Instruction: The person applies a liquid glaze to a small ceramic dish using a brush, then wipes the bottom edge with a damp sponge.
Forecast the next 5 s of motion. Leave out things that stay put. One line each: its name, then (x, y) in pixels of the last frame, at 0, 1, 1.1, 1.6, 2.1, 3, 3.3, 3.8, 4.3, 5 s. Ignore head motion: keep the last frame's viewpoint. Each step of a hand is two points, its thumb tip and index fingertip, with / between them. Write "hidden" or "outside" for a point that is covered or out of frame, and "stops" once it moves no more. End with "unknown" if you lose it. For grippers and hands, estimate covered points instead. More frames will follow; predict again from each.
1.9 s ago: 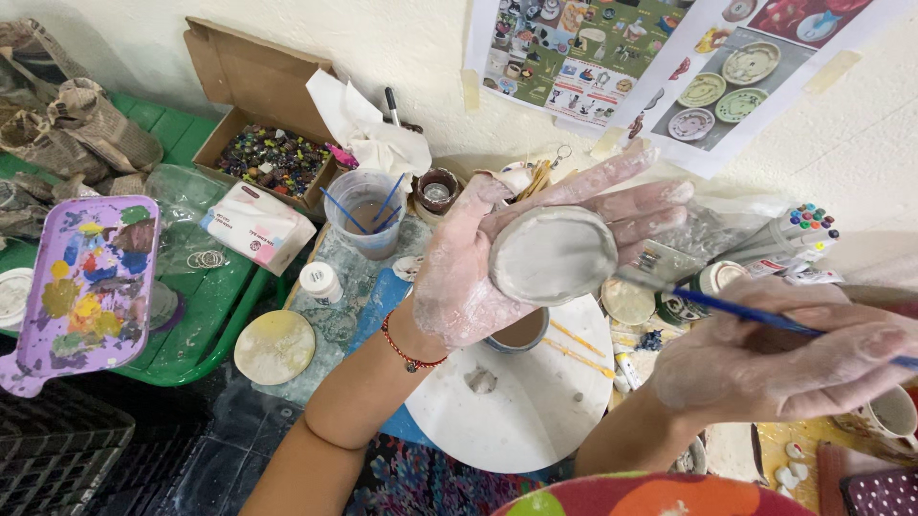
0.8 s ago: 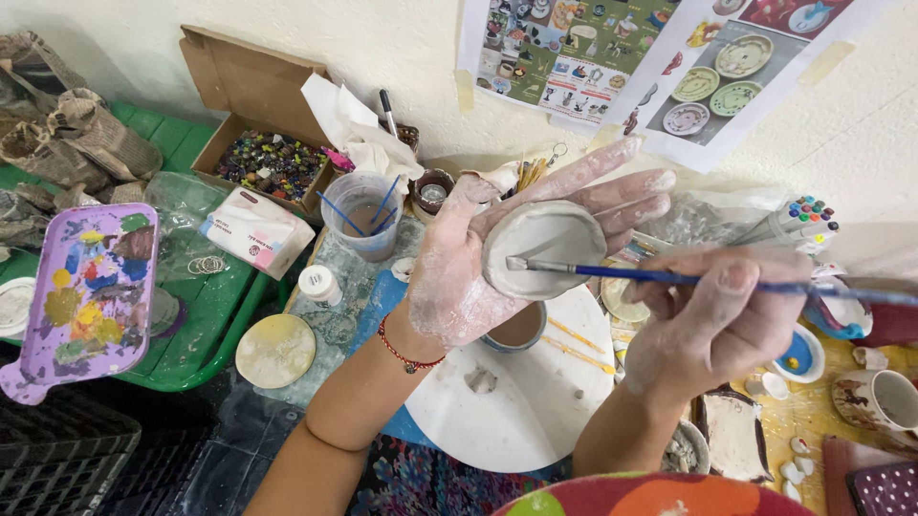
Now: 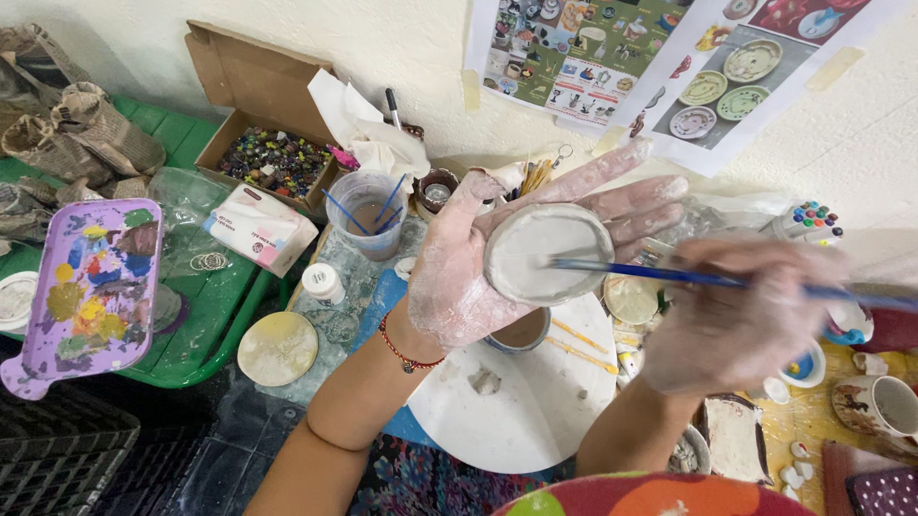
small gray clay dish: (549, 254) (551, 248) (550, 248) (550, 248) (560, 265) (531, 220) (527, 219) (535, 217) (554, 252) (552, 242)
blue paintbrush: (739, 282) (761, 295) (718, 285) (745, 293) (732, 291) (710, 364) (700, 365) (820, 329) (729, 296) (772, 322)
left hand: (505, 162)/(633, 164) (508, 172)/(630, 161) (504, 158)/(640, 154) (513, 171)/(636, 151) (527, 172)/(637, 190) (467, 146)/(572, 98) (460, 149)/(571, 92) (460, 139)/(577, 79) (527, 172)/(637, 159) (514, 165)/(631, 151)
right hand: (794, 284)/(755, 269) (808, 289)/(785, 276) (766, 284)/(737, 272) (820, 302)/(772, 281) (780, 295)/(751, 272) (751, 390)/(754, 354) (707, 368)/(721, 332) (886, 344)/(859, 318) (789, 318)/(777, 299) (856, 360)/(821, 335)

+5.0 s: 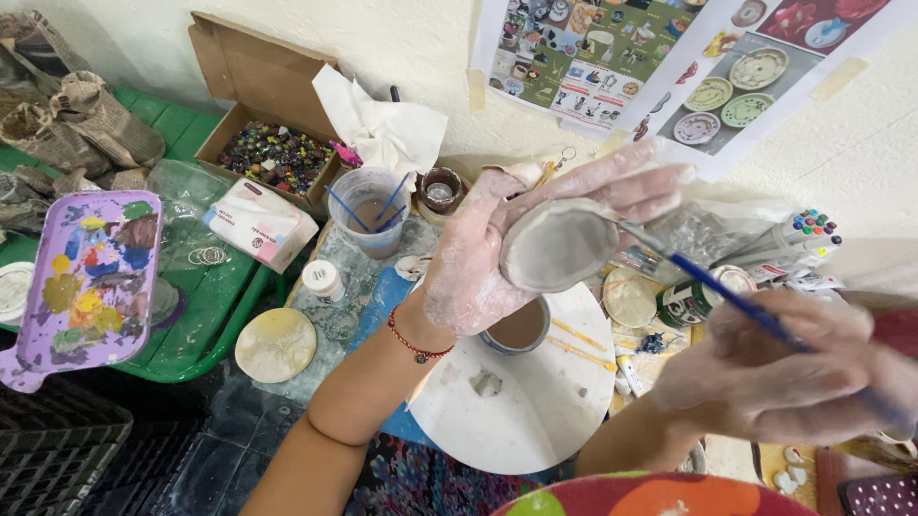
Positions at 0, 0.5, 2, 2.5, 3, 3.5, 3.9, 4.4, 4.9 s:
small gray clay dish: (559, 245) (540, 217) (521, 207) (577, 271) (571, 267) (543, 234) (532, 225) (528, 219) (534, 228)
blue paintbrush: (775, 330) (616, 379) (740, 286) (735, 304) (785, 301) (747, 355) (748, 357) (699, 339) (772, 328)
left hand: (525, 168)/(640, 157) (486, 149)/(585, 102) (480, 138)/(578, 93) (568, 198)/(673, 204) (559, 200)/(676, 206) (492, 154)/(622, 130) (464, 134)/(596, 98) (457, 139)/(584, 88) (479, 141)/(605, 108)
right hand: (859, 369)/(823, 343) (646, 411)/(640, 356) (755, 265)/(719, 276) (779, 311)/(745, 308) (873, 334)/(829, 315) (819, 380)/(820, 356) (793, 368)/(788, 349) (749, 343)/(718, 320) (866, 360)/(813, 331)

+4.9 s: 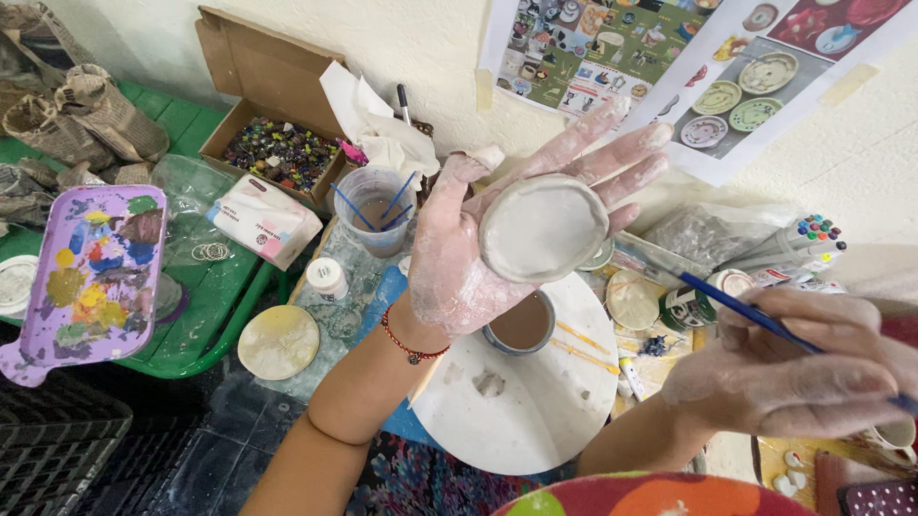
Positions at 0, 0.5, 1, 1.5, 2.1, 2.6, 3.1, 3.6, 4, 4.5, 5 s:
small gray clay dish: (544, 228) (538, 215) (510, 202) (506, 210) (494, 205) (495, 205) (527, 224) (595, 274) (573, 257) (386, 172) (405, 175)
blue paintbrush: (782, 333) (676, 376) (686, 367) (665, 334) (733, 347) (733, 346) (708, 359) (553, 396) (544, 388) stops
left hand: (490, 139)/(618, 108) (442, 160)/(565, 90) (420, 135)/(522, 66) (430, 162)/(520, 123) (420, 155)/(507, 110) (412, 158)/(499, 101) (473, 170)/(546, 123) (563, 215)/(627, 192) (539, 194)/(608, 162) (314, 129)/(372, 60) (331, 132)/(395, 68)
right hand: (878, 366)/(822, 336) (674, 374)/(680, 332) (692, 363)/(688, 336) (680, 346)/(677, 306) (723, 328)/(731, 304) (728, 340)/(721, 312) (701, 364)/(691, 341) (572, 437)/(555, 375) (594, 402)/(603, 353) (571, 265)/(570, 219) (585, 237)/(597, 206)

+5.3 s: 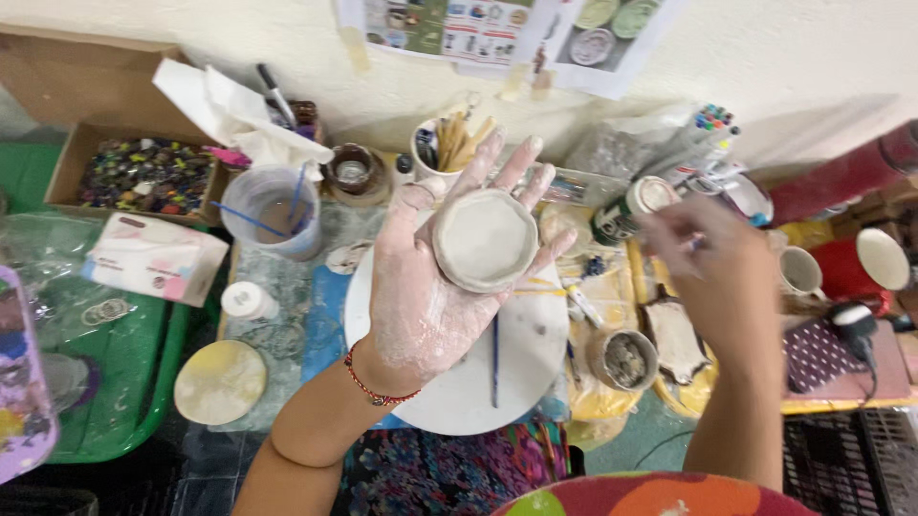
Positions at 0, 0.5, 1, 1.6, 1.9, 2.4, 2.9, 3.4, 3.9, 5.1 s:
small gray clay dish: (485, 241) (516, 252) (523, 246) (489, 220) (477, 215) (473, 215) (464, 211) (463, 210) (474, 211) (481, 235)
round yellow-green sponge: (565, 226) (585, 248) (648, 211) (611, 274) (581, 302) (515, 308) (507, 302) (539, 279) (568, 284) (588, 307)
left hand: (434, 182)/(502, 137) (473, 200)/(537, 146) (478, 191)/(543, 141) (432, 167)/(503, 101) (416, 163)/(489, 94) (415, 165)/(483, 99) (403, 162)/(468, 94) (403, 161)/(465, 93) (410, 158)/(478, 95) (421, 188)/(479, 132)
right hand: (648, 224)/(655, 230) (576, 272)/(587, 230) (637, 227)/(639, 183) (604, 280)/(610, 275) (547, 345)/(580, 275) (498, 310)/(498, 267) (483, 301)/(488, 247) (529, 276)/(563, 223) (589, 284)/(594, 229) (531, 323)/(532, 321)

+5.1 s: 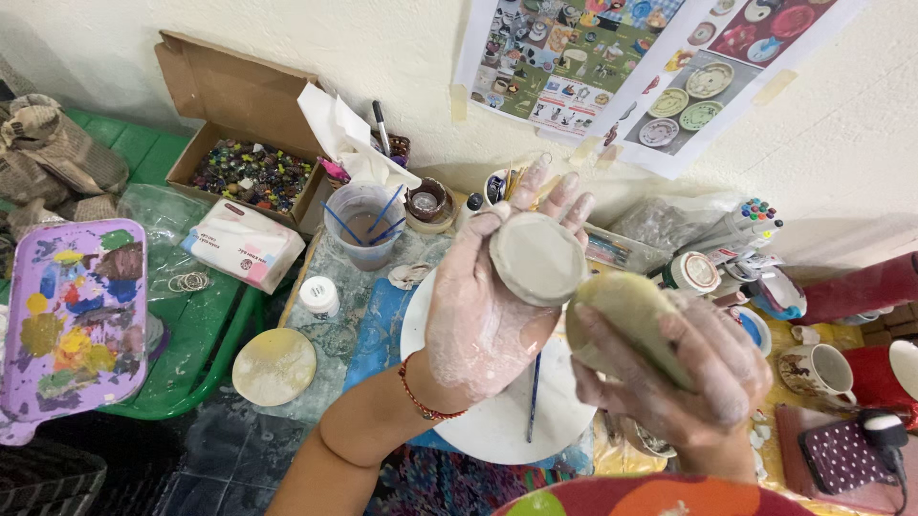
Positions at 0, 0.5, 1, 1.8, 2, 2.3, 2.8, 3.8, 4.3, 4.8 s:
small gray clay dish: (538, 258) (549, 262) (551, 267) (549, 256) (542, 253) (541, 250) (534, 248) (544, 252) (555, 255) (602, 288)
round yellow-green sponge: (628, 330) (591, 324) (643, 352) (631, 316) (642, 323) (585, 289) (633, 301) (607, 312) (707, 321) (735, 400)
left hand: (495, 212)/(543, 172) (509, 225)/(567, 182) (492, 207)/(569, 180) (488, 196)/(570, 174) (482, 199)/(555, 169) (490, 213)/(572, 183) (469, 191)/(547, 163) (473, 200)/(559, 177) (515, 208)/(564, 178) (551, 217)/(610, 216)
right hand: (572, 341)/(580, 336) (547, 351)/(551, 334) (587, 354)/(605, 341) (598, 336)/(577, 325) (603, 340)/(588, 326) (556, 340)/(553, 300) (596, 339)/(605, 299) (580, 346)/(574, 307) (695, 383)/(688, 274) (827, 418)/(698, 328)

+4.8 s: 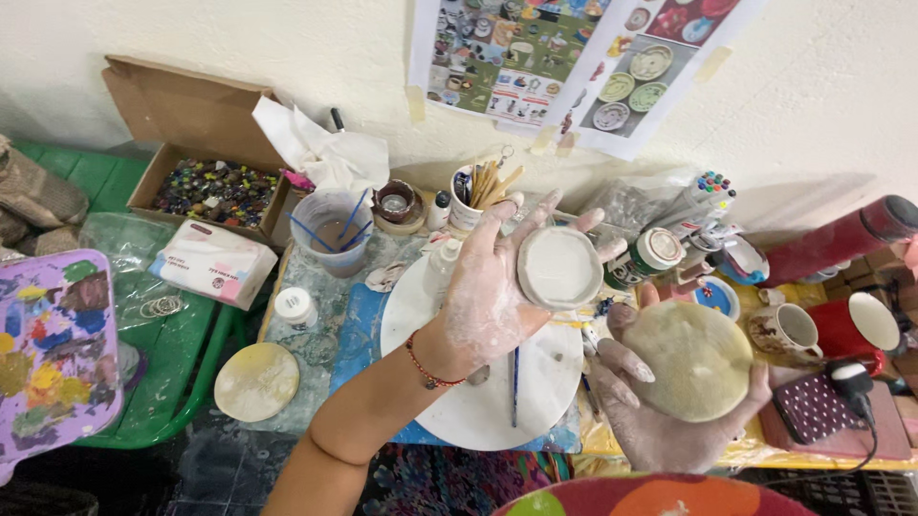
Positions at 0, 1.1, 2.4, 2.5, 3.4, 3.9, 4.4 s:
small gray clay dish: (559, 268) (585, 286) (556, 265) (554, 264) (518, 259) (502, 252) (507, 250)
round yellow-green sponge: (688, 360) (684, 365) (586, 291) (591, 302) (587, 314) (597, 292) (543, 306)
left hand: (504, 204)/(561, 199) (541, 230)/(618, 199) (539, 244)/(584, 250) (544, 241)/(577, 251) (495, 202)/(518, 211) (473, 202)/(491, 201) (477, 208)/(501, 221)
right hand: (770, 366)/(651, 296) (766, 322)/(612, 271) (577, 358)/(542, 298) (588, 351)/(545, 306) (559, 350)/(546, 323) (572, 329)/(545, 299) (524, 341)/(495, 308)

